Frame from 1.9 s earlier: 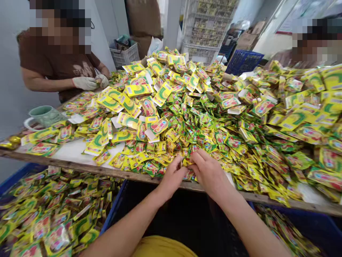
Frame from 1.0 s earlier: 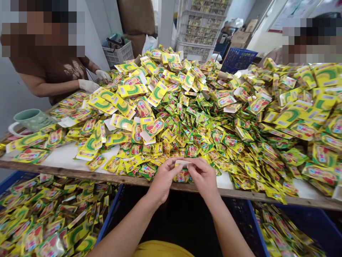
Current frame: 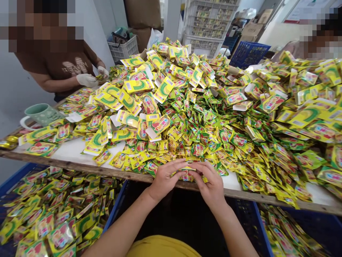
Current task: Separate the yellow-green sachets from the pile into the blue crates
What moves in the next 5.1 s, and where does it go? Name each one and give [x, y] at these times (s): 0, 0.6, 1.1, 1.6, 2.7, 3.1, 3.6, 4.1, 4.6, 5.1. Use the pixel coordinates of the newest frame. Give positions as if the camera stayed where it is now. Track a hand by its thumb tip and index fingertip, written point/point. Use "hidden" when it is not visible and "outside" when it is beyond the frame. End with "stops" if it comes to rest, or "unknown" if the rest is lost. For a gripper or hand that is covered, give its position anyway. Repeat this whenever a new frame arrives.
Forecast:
small yellow-green carton: [186, 172] [137, 178] hidden hidden hidden hidden hidden hidden hidden hidden
small yellow-green carton: hidden hidden hidden [108, 127] [170, 160] [170, 162] [171, 168] [168, 168] [167, 168] [123, 179]
yellow-green sachets: hidden [199, 149] [141, 157] [140, 158] [175, 155] [174, 158] hidden hidden hidden hidden
left hand: [185, 173]/[189, 165] [134, 169]/[142, 163] [79, 162]/[82, 157] [113, 136]/[113, 124] [178, 165]/[172, 160] [175, 168]/[174, 162] [168, 163]/[175, 161] [165, 159]/[167, 154] [164, 168]/[168, 163] [123, 172]/[128, 166]
right hand: [193, 171]/[188, 166] [196, 149]/[199, 146] [138, 150]/[145, 152] [137, 154]/[143, 156] [178, 156]/[174, 152] [179, 159]/[170, 156] [176, 162]/[174, 161] [169, 159]/[168, 157] [173, 170]/[167, 164] [217, 148]/[221, 149]

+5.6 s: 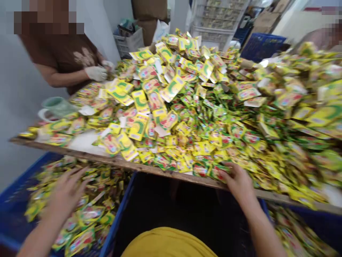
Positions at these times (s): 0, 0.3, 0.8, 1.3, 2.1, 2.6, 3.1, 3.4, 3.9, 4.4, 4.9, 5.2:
small yellow-green carton: [127, 146] [128, 151] [157, 137] [199, 162] [193, 164] [192, 165] [191, 162] [190, 163] [174, 160] hidden hidden hidden
small yellow-green carton: [138, 126] [138, 126] [138, 126] [138, 126] [138, 126] [138, 126] [138, 126] [138, 126] [138, 126] [138, 126] [150, 143] [147, 147]
yellow-green sachets: [229, 162] [223, 173] [234, 168] [202, 159] hidden hidden hidden hidden hidden hidden hidden hidden
yellow-green sachets: hidden hidden hidden hidden hidden hidden hidden hidden [220, 142] [190, 153] [162, 156] [173, 157]
left hand: [108, 183]/[115, 164] [120, 149]/[139, 142] [162, 142]/[161, 134] [202, 165]/[199, 162] [189, 157]/[195, 155] [188, 158]/[189, 152] [189, 152]/[189, 147] [186, 163]/[188, 159] [166, 157]/[166, 147] [101, 187]/[101, 188] [152, 148]/[156, 136] [146, 145]/[147, 132]

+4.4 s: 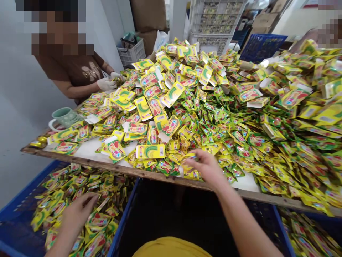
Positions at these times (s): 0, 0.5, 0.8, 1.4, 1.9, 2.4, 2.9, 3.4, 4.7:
small yellow-green carton: [150, 151] [151, 149] [147, 153] [155, 145] [190, 162] [186, 163] [186, 162] [186, 164] [186, 168]
yellow-green sachets: [190, 158] [162, 161] [172, 162] [175, 169] [206, 151] [199, 146] [193, 151] [187, 158] hidden
left hand: [101, 196]/[101, 197] [151, 154]/[155, 141] [145, 151]/[146, 137] [154, 147]/[151, 140] [193, 159]/[194, 151] [187, 159]/[188, 149] [189, 161]/[185, 153] [184, 160]/[188, 155] [183, 160]/[185, 154]
right hand: [188, 161]/[189, 157] [167, 167]/[159, 166] [174, 165]/[167, 163] [181, 170]/[174, 171] [209, 151]/[207, 150] [198, 148]/[199, 144] [195, 155]/[193, 152] [193, 162]/[185, 159] [187, 160]/[187, 158]

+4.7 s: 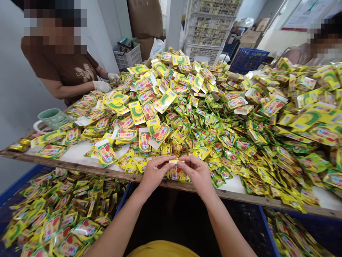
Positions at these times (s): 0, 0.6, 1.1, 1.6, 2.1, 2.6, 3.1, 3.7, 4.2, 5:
small yellow-green carton: [176, 171] [178, 173] [130, 190] hidden hidden hidden hidden hidden hidden hidden
small yellow-green carton: [106, 153] [106, 153] [106, 153] [106, 153] [108, 149] [171, 164] [178, 166] [176, 168] [174, 165] [175, 170]
yellow-green sachets: hidden hidden [249, 165] [197, 156] [208, 159] [203, 168] [208, 160] [182, 166] [177, 163] hidden
left hand: [174, 163]/[175, 157] [174, 172]/[180, 165] [134, 178]/[135, 172] [74, 198]/[80, 183] [101, 156]/[117, 147] [166, 165]/[177, 155] [176, 168]/[173, 166] [179, 173]/[178, 167] [179, 168]/[179, 167] [173, 168]/[176, 161]
right hand: [177, 163]/[178, 161] [196, 168]/[190, 163] [241, 161]/[254, 169] [191, 155]/[200, 159] [202, 159]/[204, 157] [199, 168]/[206, 162] [201, 162]/[205, 157] [185, 167]/[176, 163] [184, 164]/[174, 160] [176, 168]/[176, 165]

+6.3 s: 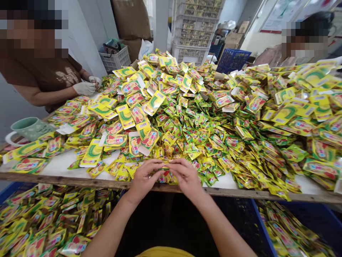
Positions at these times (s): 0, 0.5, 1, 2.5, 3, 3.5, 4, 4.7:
small yellow-green carton: [150, 139] [150, 139] [150, 139] [163, 168] [163, 169] [165, 170] [165, 173] [161, 172]
yellow-green sachets: hidden [213, 144] [214, 143] [170, 164] [165, 162] hidden hidden hidden
right hand: [180, 164]/[173, 161] [212, 143]/[213, 141] [212, 144]/[217, 137] [174, 165]/[167, 164] [170, 162]/[165, 162] [161, 180]/[159, 177] [169, 170]/[168, 167] [164, 162]/[162, 160]

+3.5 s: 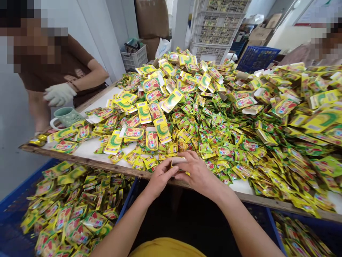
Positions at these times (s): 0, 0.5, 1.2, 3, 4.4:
small yellow-green carton: [162, 131] [162, 131] [162, 131] [162, 131] [186, 164]
left hand: [178, 168]/[181, 161] [176, 164]/[178, 159] [174, 159]/[173, 154] [144, 141]/[156, 134] [188, 166]/[185, 170]
right hand: [175, 174]/[173, 170] [184, 165]/[183, 163] [180, 157]/[177, 155] unknown

